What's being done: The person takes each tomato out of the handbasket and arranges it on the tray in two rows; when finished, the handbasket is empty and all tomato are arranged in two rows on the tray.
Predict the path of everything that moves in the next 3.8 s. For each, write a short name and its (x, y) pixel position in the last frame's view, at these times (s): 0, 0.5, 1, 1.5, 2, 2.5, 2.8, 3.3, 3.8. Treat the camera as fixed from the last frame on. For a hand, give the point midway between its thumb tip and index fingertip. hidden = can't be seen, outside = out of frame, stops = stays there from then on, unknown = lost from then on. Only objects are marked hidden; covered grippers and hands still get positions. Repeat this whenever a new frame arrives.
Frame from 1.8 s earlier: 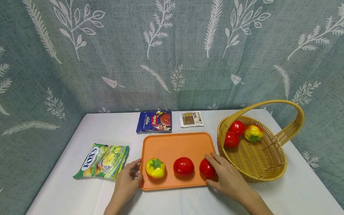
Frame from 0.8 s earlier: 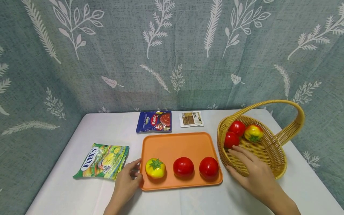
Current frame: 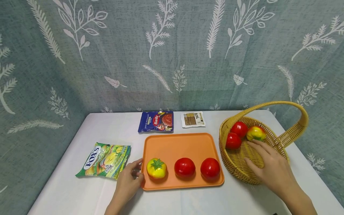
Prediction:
right hand: (241, 151) (246, 147) (247, 144) (248, 140) (247, 138) (246, 137) (246, 137) (247, 137) (246, 140)

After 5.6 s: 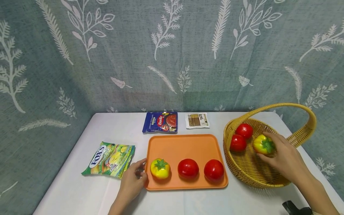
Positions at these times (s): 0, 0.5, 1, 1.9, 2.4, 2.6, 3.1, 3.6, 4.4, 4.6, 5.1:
yellow tomato with green stem: (263, 145) (261, 144) (260, 147) (242, 152) (230, 151) (227, 149) (220, 149) (212, 146) (199, 140) (194, 140) (185, 138)
right hand: (255, 143) (254, 145) (251, 148) (234, 152) (222, 151) (218, 150) (211, 149) (204, 146) (191, 142) (186, 141) (177, 140)

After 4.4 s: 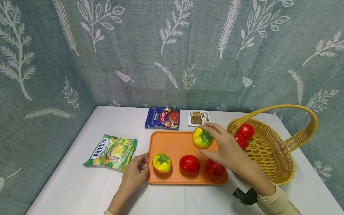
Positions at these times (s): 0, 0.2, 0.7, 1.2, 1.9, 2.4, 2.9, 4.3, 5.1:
yellow tomato with green stem: (203, 137) (198, 137) (189, 135) (183, 130) (169, 132) (166, 136) (164, 138) stops
right hand: (195, 138) (190, 138) (181, 136) (175, 131) (161, 132) (158, 135) (157, 137) (163, 136) (183, 147)

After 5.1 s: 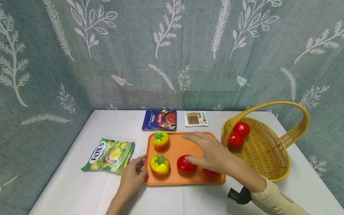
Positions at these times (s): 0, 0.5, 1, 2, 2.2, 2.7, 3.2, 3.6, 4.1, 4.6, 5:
red tomato: (235, 140) (235, 140) (235, 140) (235, 140) (235, 140) (235, 140) (236, 140) (235, 140) (236, 147) stops
right hand: (179, 147) (189, 152) (201, 156) (234, 148) (240, 144) (236, 139) (232, 137) (229, 139) (229, 146) stops

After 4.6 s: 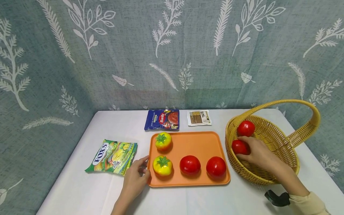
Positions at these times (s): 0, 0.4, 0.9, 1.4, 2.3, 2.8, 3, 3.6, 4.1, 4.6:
red tomato: (240, 148) (241, 147) (245, 145) (248, 146) (241, 149) (228, 148) (222, 149) (204, 148) (194, 146) (190, 143)
right hand: (232, 146) (233, 145) (238, 142) (240, 143) (234, 148) (221, 148) (214, 148) (196, 147) (186, 144) (182, 140)

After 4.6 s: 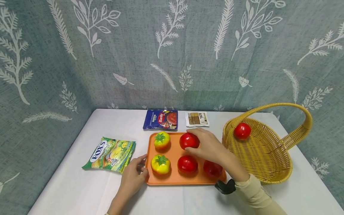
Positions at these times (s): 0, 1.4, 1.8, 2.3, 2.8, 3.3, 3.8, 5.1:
red tomato: (189, 142) (184, 143) (184, 142) (182, 139) stops
right hand: (181, 140) (178, 142) (177, 141) (177, 140) (187, 143) (205, 146) (223, 149) (237, 129)

